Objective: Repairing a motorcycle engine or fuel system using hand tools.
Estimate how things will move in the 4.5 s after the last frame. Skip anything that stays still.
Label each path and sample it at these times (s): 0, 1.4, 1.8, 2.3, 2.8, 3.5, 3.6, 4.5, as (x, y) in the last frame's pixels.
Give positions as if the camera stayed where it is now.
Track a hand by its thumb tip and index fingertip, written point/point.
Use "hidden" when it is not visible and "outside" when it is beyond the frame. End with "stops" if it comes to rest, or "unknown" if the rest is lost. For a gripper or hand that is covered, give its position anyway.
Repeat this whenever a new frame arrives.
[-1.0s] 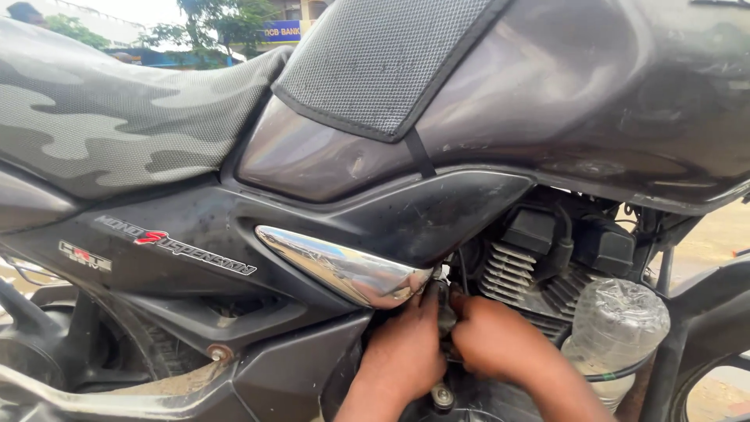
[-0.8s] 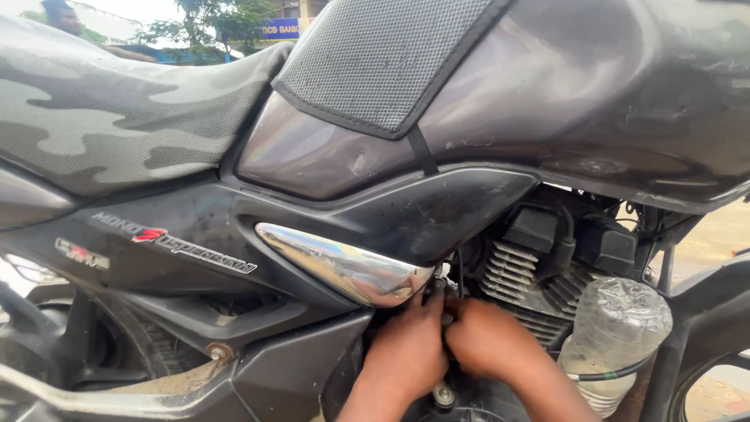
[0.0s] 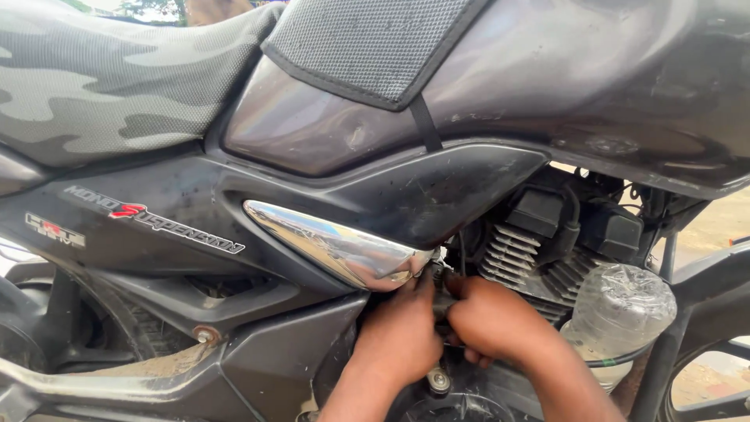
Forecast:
metal carburetor: (439, 295) (447, 275) (446, 266) (447, 261) (449, 257) (443, 252) (446, 252) (445, 268)
left hand: (424, 335)/(425, 264) (437, 313)/(438, 268) (439, 308)/(438, 270) (444, 307)/(442, 275) (448, 309)/(442, 265) (434, 304)/(436, 264) (435, 306)/(437, 262) (433, 303)/(431, 272)
right hand: (459, 312)/(442, 282) (461, 284)/(464, 286) (469, 278)/(471, 284) (466, 283)/(466, 277) (469, 276)/(467, 271) (461, 270)/(463, 267) (461, 269)/(468, 263) (463, 274)/(461, 267)

